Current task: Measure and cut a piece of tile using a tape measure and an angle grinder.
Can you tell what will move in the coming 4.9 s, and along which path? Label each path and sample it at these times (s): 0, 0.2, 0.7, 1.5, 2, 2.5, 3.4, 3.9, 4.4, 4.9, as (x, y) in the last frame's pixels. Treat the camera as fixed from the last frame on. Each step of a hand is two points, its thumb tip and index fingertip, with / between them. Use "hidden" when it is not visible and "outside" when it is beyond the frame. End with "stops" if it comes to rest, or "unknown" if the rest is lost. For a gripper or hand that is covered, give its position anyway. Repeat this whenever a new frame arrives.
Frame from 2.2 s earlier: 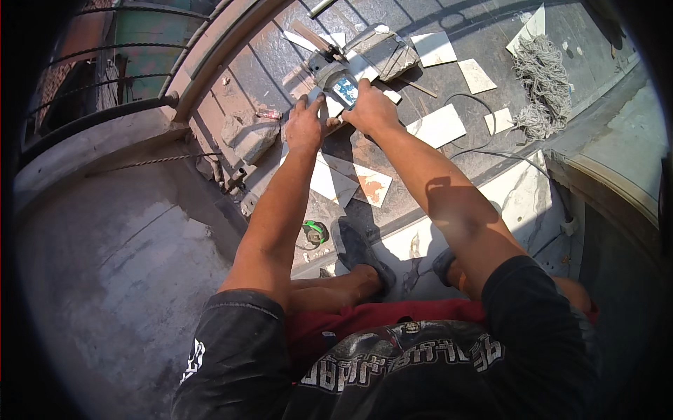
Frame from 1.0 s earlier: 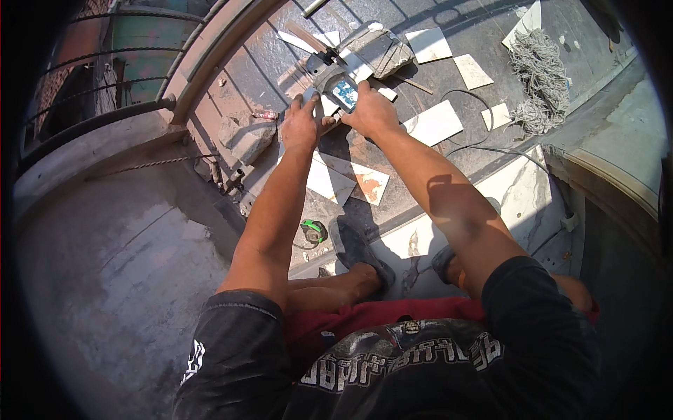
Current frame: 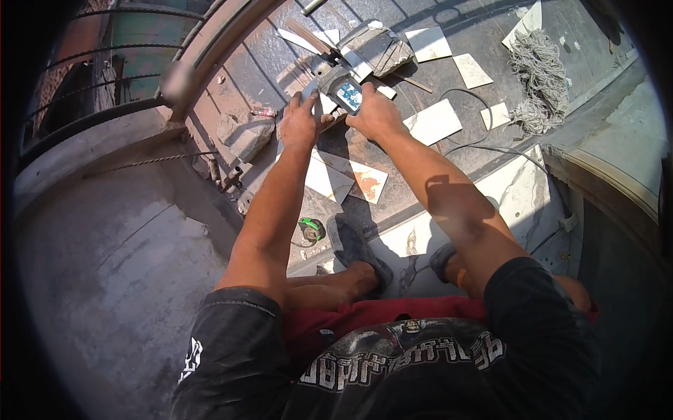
blue angle grinder: (346, 92) (347, 93) (353, 96) (362, 102) (364, 103) (367, 105) (364, 103) (352, 93) (341, 86) (342, 87)
right hand: (352, 119)/(369, 96) (353, 120)/(370, 97) (359, 123)/(376, 98) (367, 129)/(384, 102) (369, 130)/(387, 104) (371, 134)/(389, 107) (369, 130)/(387, 104) (360, 120)/(377, 94) (351, 113)/(368, 87) (352, 114)/(368, 88)

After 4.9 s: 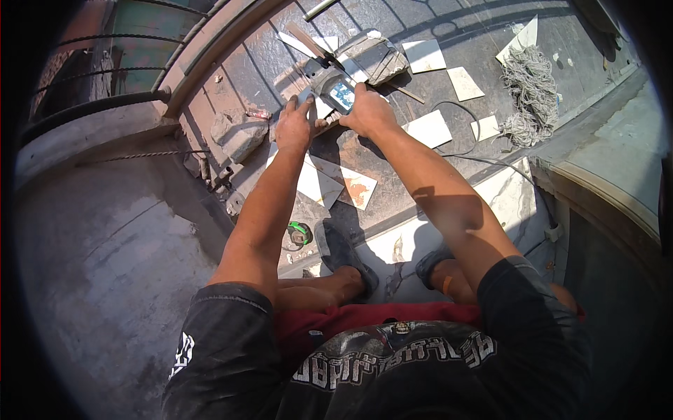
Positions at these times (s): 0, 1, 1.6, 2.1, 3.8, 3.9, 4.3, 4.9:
blue angle grinder: (338, 92) (347, 101) (351, 105) (355, 107) (356, 108) (355, 107) (341, 94) (342, 95)
right hand: (346, 120)/(363, 96) (353, 128)/(371, 106) (357, 133)/(375, 108) (359, 136)/(377, 110) (361, 136)/(378, 112) (360, 135)/(378, 111) (349, 124)/(366, 98) (349, 126)/(367, 100)

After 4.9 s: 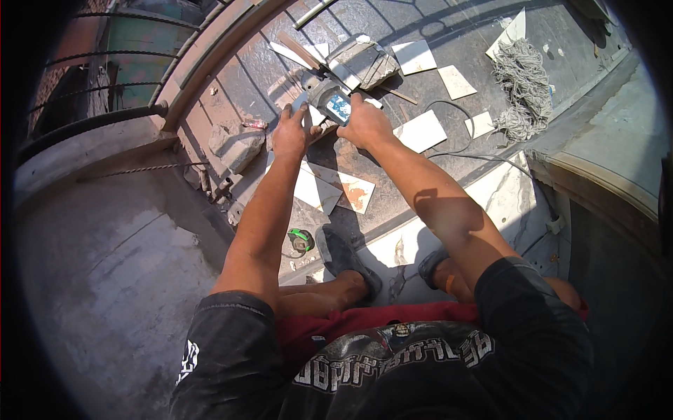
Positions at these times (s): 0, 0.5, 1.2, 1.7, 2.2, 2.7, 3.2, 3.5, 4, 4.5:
blue angle grinder: (334, 102) (346, 115) (359, 135) (361, 114) (378, 123) (448, 102) (464, 102) (459, 102) (449, 111) (426, 123)
left hand: (316, 130)/(304, 106) (316, 129)/(303, 105) (319, 130)/(306, 106) (382, 104)/(380, 103) (383, 111)/(362, 89) (348, 105)/(337, 94) (265, 199)/(258, 188) unknown
right hand: (343, 132)/(360, 105) (353, 142)/(369, 115) (371, 157)/(389, 131) (370, 132)/(396, 114) (367, 133)/(390, 110) (429, 108)/(457, 101) (453, 112)/(477, 108) (453, 112)/(482, 105) (459, 119)/(488, 114) (352, 96)/(361, 100)

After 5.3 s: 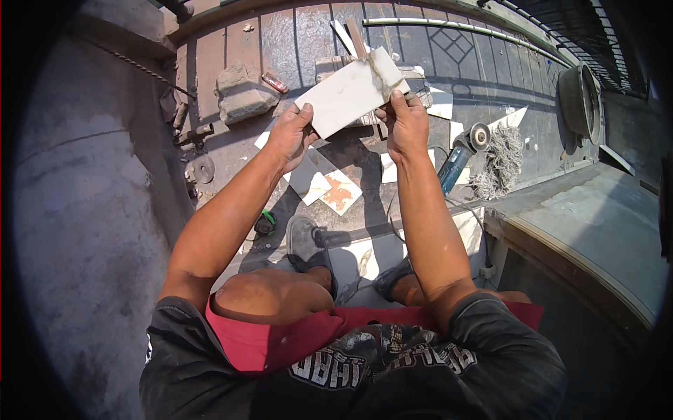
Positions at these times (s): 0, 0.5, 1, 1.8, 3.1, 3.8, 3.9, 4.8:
white marble tile with dark vein: (347, 94) (344, 100) (339, 108) (283, 136) (304, 119) (336, 127) (332, 133) (341, 153)
white rectangular tile: (405, 165) (405, 165) (405, 165) (405, 166) (333, 126) (344, 127) (339, 132) (347, 150)
narrow tile offcut: (391, 71) (387, 77) (384, 89) (392, 88) stops
left hand: (310, 101)/(319, 97) (301, 105)/(317, 103) (300, 108)/(315, 107) (246, 132)/(258, 132) (280, 131)/(290, 126) (299, 133)/(306, 126) (297, 132)/(307, 127) (313, 142)/(326, 137)
right hand: (395, 89)/(390, 89) (404, 91)/(401, 86) (399, 106)/(396, 101) (409, 174)/(394, 150) (359, 123)/(354, 117) (358, 129)/(403, 116) (343, 148)/(388, 96) (339, 176)/(329, 121)

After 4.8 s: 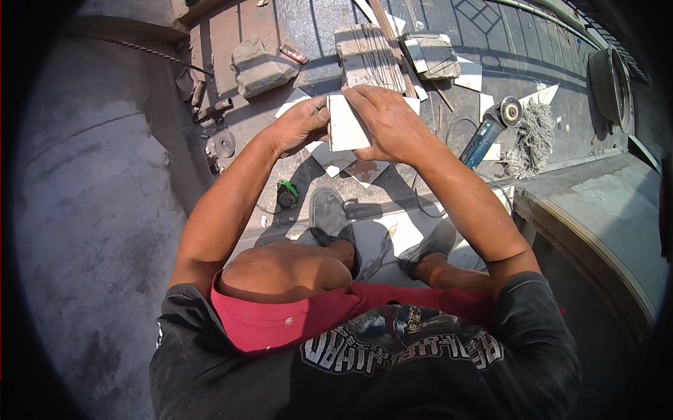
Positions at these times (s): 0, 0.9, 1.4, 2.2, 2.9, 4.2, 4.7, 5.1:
white marble tile with dark vein: (363, 123) (364, 151) (354, 171) (263, 161) (267, 166) (283, 152) stops
white rectangular tile: (370, 120) (364, 151) (365, 154) (395, 93) (376, 76) stops
green and black tape measure: (287, 194) (287, 194) (287, 194) (287, 194) (287, 194) (301, 184) (341, 157) (294, 150)
narrow tile offcut: (416, 56) (416, 56) (416, 56) (416, 56) (410, 44) (419, 135) (419, 135) hidden
left hand: (331, 111)/(348, 107) (325, 132)/(345, 137) (326, 142)/(339, 143) (226, 165)/(233, 161) (237, 173)/(238, 170) (310, 196)/(295, 177) (350, 155)/(353, 143) (319, 143)/(309, 145)
right hand: (362, 147)/(350, 90) (351, 175)/(350, 123) (349, 178)/(351, 128) (377, 108)/(369, 68) (385, 67)/(382, 45) (363, 152)/(367, 143) (354, 148)/(357, 151) (424, 105)/(416, 111)

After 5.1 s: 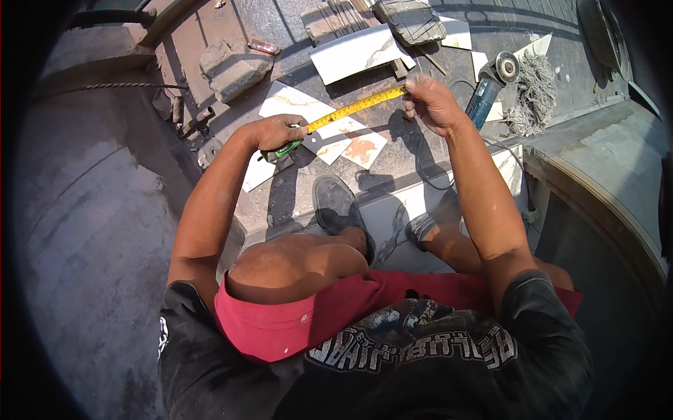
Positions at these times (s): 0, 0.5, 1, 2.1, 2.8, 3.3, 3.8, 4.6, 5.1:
green and black tape measure: (282, 148) (283, 107) (295, 103) stops
left hand: (308, 133)/(300, 136) (313, 92)/(308, 99) (321, 88)/(320, 96) stops
right hand: (412, 75)/(405, 83) (376, 57)/(383, 64) (356, 72)/(366, 64) (363, 77)/(366, 65) stops

